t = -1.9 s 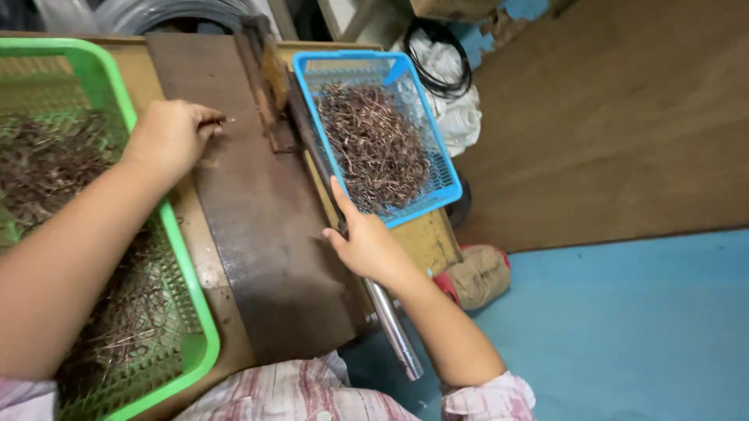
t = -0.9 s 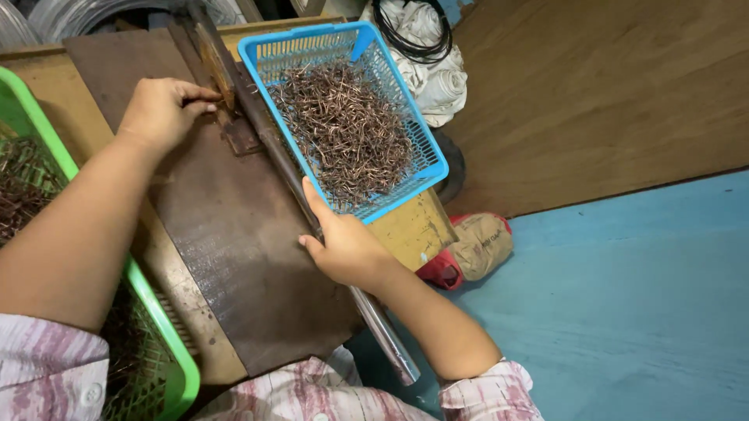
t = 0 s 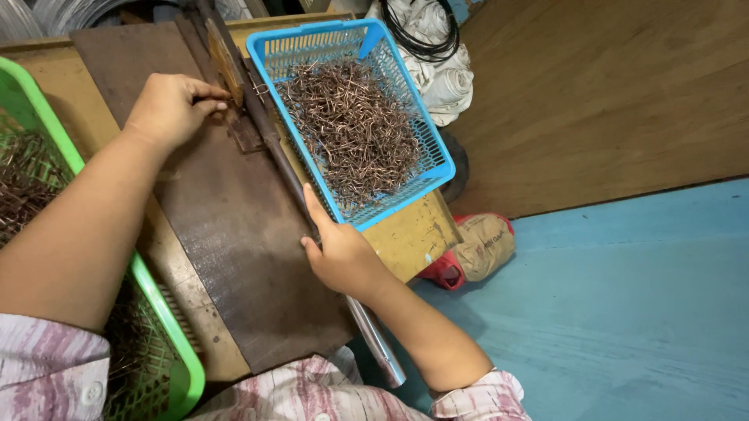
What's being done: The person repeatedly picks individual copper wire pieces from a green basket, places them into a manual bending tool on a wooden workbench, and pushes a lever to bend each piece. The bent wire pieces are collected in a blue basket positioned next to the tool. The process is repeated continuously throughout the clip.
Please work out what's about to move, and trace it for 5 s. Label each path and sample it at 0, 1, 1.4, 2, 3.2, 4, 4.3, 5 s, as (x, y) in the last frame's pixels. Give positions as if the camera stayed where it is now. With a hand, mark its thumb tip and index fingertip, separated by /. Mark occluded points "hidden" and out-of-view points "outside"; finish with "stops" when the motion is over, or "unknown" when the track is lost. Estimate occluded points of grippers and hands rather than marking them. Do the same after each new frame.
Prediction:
copper wire piece: (234, 98) (236, 98) hidden hidden hidden hidden hidden (238, 140)
left hand: (219, 103)/(226, 95) (352, 176)/(345, 136) (350, 176)/(346, 137) (349, 178)/(348, 141) (241, 104)/(230, 90) (228, 96)/(222, 94) (228, 104)/(227, 100) (226, 155)/(223, 147)
right hand: (307, 241)/(306, 185) (296, 232)/(312, 211) (301, 227)/(314, 212) (306, 228)/(315, 218) (304, 234)/(303, 183) (309, 240)/(304, 183) (312, 242)/(305, 179) (315, 244)/(310, 179)

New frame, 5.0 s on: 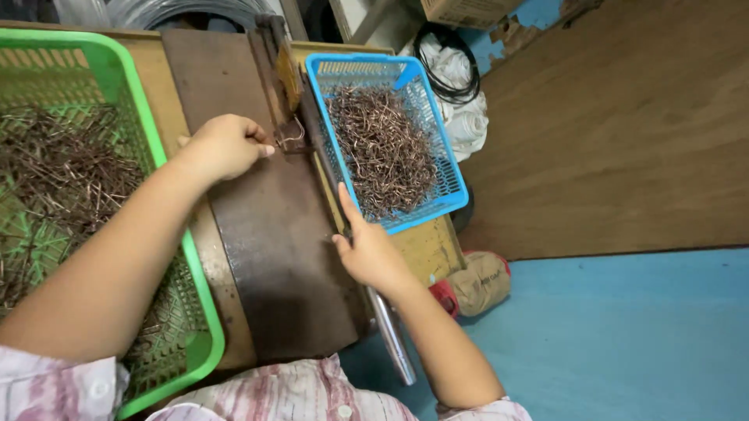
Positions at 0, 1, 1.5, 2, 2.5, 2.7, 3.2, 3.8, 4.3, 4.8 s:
metal bending lever: (331, 187) (324, 186) (324, 186) (324, 190) (334, 198) (330, 185) (329, 179) (333, 170) (333, 184) (332, 184)
copper wire piece: (286, 139) (238, 175) hidden hidden hidden hidden hidden hidden hidden hidden
left hand: (268, 152)/(266, 145) (241, 185)/(214, 187) (272, 188)/(226, 114) (145, 213)/(28, 174) (144, 205)/(48, 178) (148, 196)/(51, 166) (134, 208)/(58, 171) (126, 205)/(55, 172) (119, 202)/(51, 166) (127, 212)/(71, 179)
right hand: (336, 242)/(341, 184) (331, 241)/(336, 190) (331, 239)/(336, 190) (321, 239)/(337, 190) (324, 227)/(335, 181) (326, 223)/(338, 178) stops

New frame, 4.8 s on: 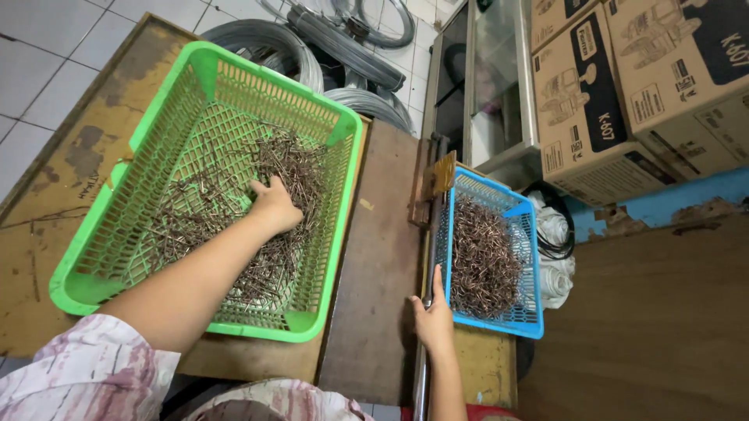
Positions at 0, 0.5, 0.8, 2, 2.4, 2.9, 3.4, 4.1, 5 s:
metal bending lever: (429, 269) (427, 270) (429, 269) (429, 273) (427, 270) (427, 274) (428, 274) (430, 275) (454, 265)
copper wire piece: hidden hidden hidden hidden hidden hidden (305, 203) (353, 208) (403, 194)
left hand: (291, 218)/(273, 183) (293, 220)/(284, 194) (294, 209)/(292, 205) (315, 188)/(312, 178) (311, 201)/(310, 195) (287, 217)/(272, 217) (293, 205)/(293, 202) (328, 212)/(335, 202) (391, 198)/(396, 191)
right hand: (414, 298)/(438, 265) (409, 301)/(435, 266) (412, 301)/(435, 268) (414, 299)/(436, 267) (411, 300)/(437, 266) (413, 299)/(436, 265) (415, 304)/(438, 270) (412, 307)/(436, 272) (437, 302)/(457, 264)

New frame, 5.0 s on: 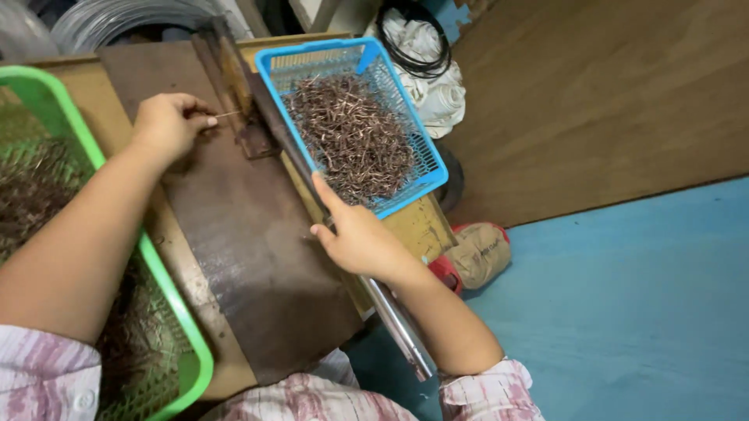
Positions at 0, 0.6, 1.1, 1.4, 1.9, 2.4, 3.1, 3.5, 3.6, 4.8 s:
metal bending lever: (309, 181) (306, 185) (298, 187) (297, 186) (293, 190) (301, 197) (310, 205) (313, 204) (310, 200) (312, 198)
copper wire piece: (226, 115) (244, 112) (249, 111) (246, 110) (245, 110) (245, 112) (244, 114) hidden hidden hidden
left hand: (218, 127)/(218, 116) (234, 117)/(236, 109) (238, 116)/(240, 111) (237, 119)/(239, 109) (238, 117)/(241, 108) (260, 133)/(269, 96) (366, 180)/(354, 159) (366, 182)/(358, 156) (365, 181)/(357, 155) (317, 146)/(306, 135)
right hand: (314, 234)/(313, 176) (314, 237)/(314, 183) (310, 240)/(309, 188) (307, 239)/(307, 188) (302, 240)/(303, 186) (304, 239)/(311, 206) (309, 239)/(319, 216) (310, 233)/(323, 226) (310, 231)/(323, 225) (308, 233)/(322, 187)

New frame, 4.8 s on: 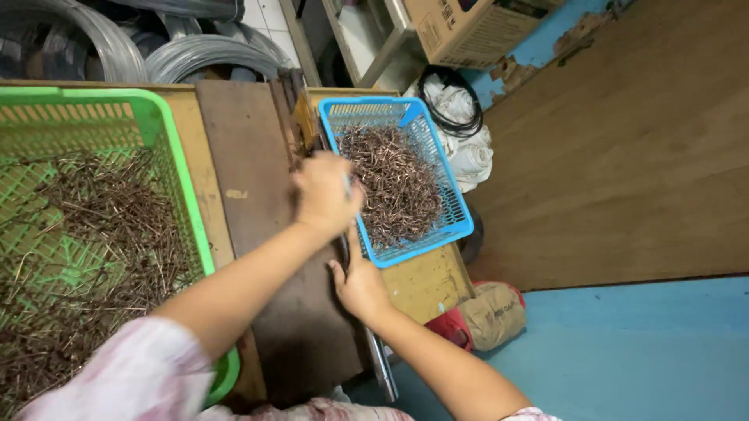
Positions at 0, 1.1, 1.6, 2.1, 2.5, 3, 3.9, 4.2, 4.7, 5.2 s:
metal bending lever: (344, 234) (345, 217) (339, 226) (333, 224) (333, 222) (334, 229) (344, 225) stops
copper wire piece: hidden (296, 163) (308, 185) (318, 180) (254, 223) hidden hidden hidden hidden hidden
left hand: (356, 187)/(348, 177) (282, 162)/(287, 161) (291, 197)/(291, 189) (300, 199)/(307, 197) (259, 227)/(232, 228) (276, 214)/(227, 146) (177, 274)/(109, 225) (192, 266)/(119, 230) (185, 262)/(124, 240) (164, 258)/(119, 248)
right hand: (334, 266)/(354, 225) (344, 268)/(348, 210) (340, 278)/(346, 225) (335, 277)/(341, 229) (338, 274)/(344, 228) (337, 275)/(342, 227) (343, 262)/(352, 220) (344, 256)/(352, 214) stops

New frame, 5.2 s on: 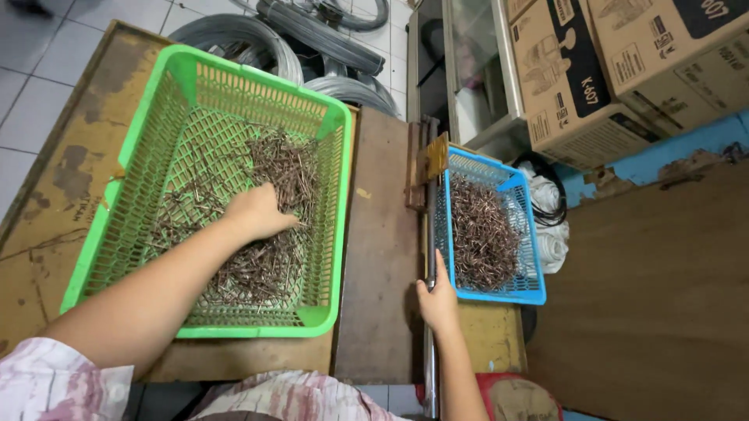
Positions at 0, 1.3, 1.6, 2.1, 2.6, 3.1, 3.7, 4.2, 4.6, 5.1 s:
copper wire piece: hidden (276, 172) (280, 176) (296, 184) (290, 184) (281, 176) (279, 169) hidden hidden hidden
copper wire piece: hidden hidden hidden hidden hidden hidden hidden hidden (287, 213) (254, 200)
left hand: (302, 223)/(271, 205) (276, 197)/(271, 168) (282, 180)/(279, 173) (276, 178)/(280, 176) (283, 187)/(283, 178) (290, 193)/(283, 181) (274, 169)/(285, 171) (272, 227)/(253, 192) (289, 217)/(286, 215) (252, 169)/(250, 174)

